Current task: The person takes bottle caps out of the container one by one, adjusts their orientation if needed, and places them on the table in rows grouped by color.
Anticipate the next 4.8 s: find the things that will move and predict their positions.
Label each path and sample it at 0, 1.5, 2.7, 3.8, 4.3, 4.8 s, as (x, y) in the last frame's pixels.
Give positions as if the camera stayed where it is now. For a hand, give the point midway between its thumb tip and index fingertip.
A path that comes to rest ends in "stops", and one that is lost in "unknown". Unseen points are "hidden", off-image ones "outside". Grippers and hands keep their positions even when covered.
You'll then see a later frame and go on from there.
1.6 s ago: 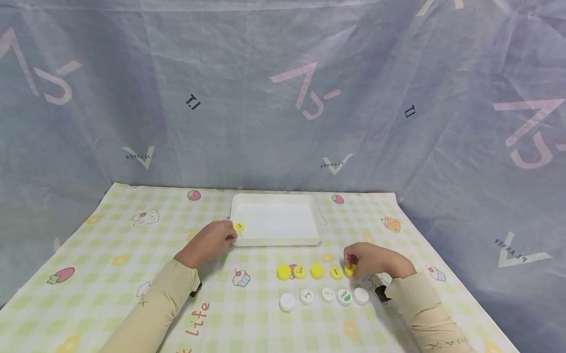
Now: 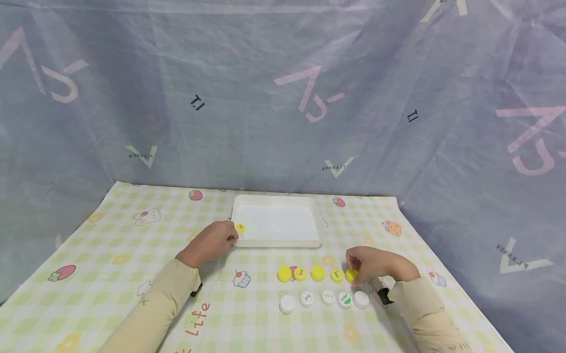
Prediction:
yellow bottle cap with dark print: (240, 228) (240, 228) (243, 230) (285, 217) (335, 246) (361, 269)
right hand: (355, 278) (249, 226) (240, 235) (284, 220) (334, 249) (362, 273)

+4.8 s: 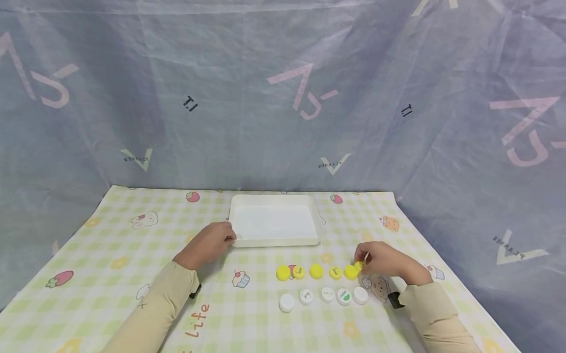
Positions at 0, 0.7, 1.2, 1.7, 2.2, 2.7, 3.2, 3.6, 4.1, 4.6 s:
right hand: (360, 269) (362, 276) (362, 277) (361, 275) (331, 233) (271, 218) (245, 230) (242, 235) (239, 237) (236, 239)

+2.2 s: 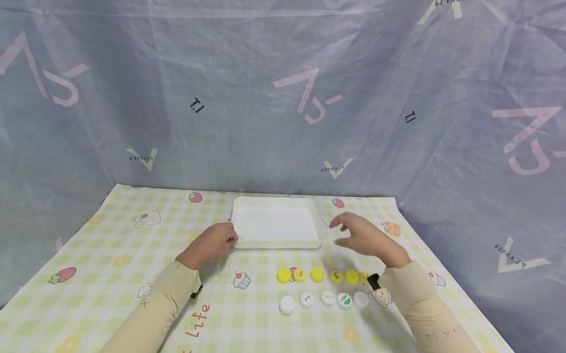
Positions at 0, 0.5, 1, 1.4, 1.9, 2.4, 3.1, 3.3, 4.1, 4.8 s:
white bottle cap: hidden hidden hidden (241, 236) (240, 236) (241, 234) (243, 232) (243, 232) (285, 214) (368, 264)
right hand: (333, 236) (274, 219) (247, 232) (244, 236) (241, 238) (238, 240) (242, 238) (247, 234) (283, 216) (368, 268)

